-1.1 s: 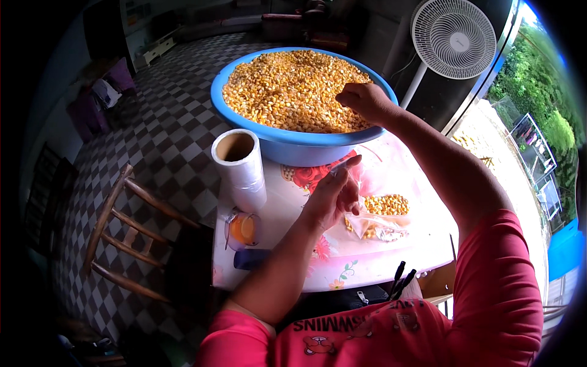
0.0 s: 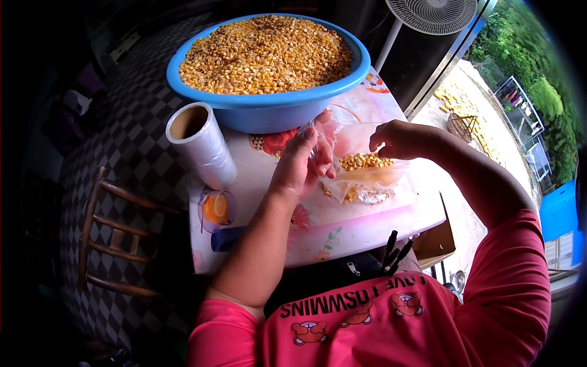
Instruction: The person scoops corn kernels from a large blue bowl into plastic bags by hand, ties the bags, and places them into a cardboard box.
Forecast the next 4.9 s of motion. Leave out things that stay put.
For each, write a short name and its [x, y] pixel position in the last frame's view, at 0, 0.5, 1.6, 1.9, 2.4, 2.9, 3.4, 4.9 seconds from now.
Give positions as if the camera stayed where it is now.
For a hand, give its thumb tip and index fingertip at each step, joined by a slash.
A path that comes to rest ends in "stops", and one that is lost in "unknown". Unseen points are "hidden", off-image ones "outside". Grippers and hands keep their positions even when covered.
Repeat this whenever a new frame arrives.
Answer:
clear plastic bag of corn kernels: [361, 168] [351, 166] [359, 150] [363, 149] [360, 150] [362, 151] [355, 158] [357, 149]
left hand: [310, 126]/[328, 119] [316, 133]/[343, 127] [311, 127]/[329, 117] [314, 127]/[330, 120] [317, 127]/[334, 118] [312, 126]/[327, 118] stops
right hand: [381, 153]/[376, 152] [349, 150]/[331, 133] [375, 139]/[364, 127] [317, 74]/[318, 75] [270, 84]/[279, 82] [347, 103]/[352, 102] [338, 145]/[337, 145] [304, 61]/[309, 62]

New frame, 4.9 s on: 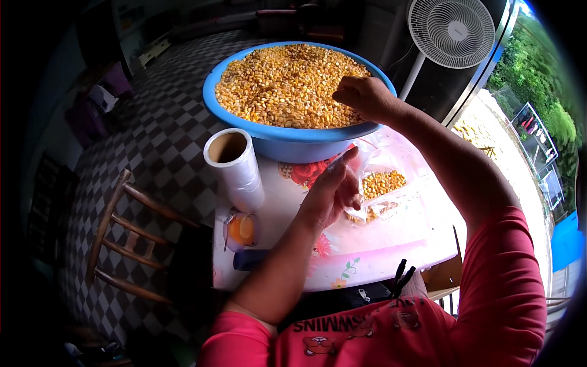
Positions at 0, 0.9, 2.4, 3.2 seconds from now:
clear plastic bag of corn kernels: [381, 185] [378, 189] [387, 197] [415, 217]
left hand: [341, 159]/[356, 151] [339, 162]/[353, 151] [348, 177]/[359, 174] [390, 179]/[393, 171]
right hand: [337, 97]/[341, 98] [389, 179]/[387, 178] [421, 201]/[418, 201] [461, 205]/[458, 190]

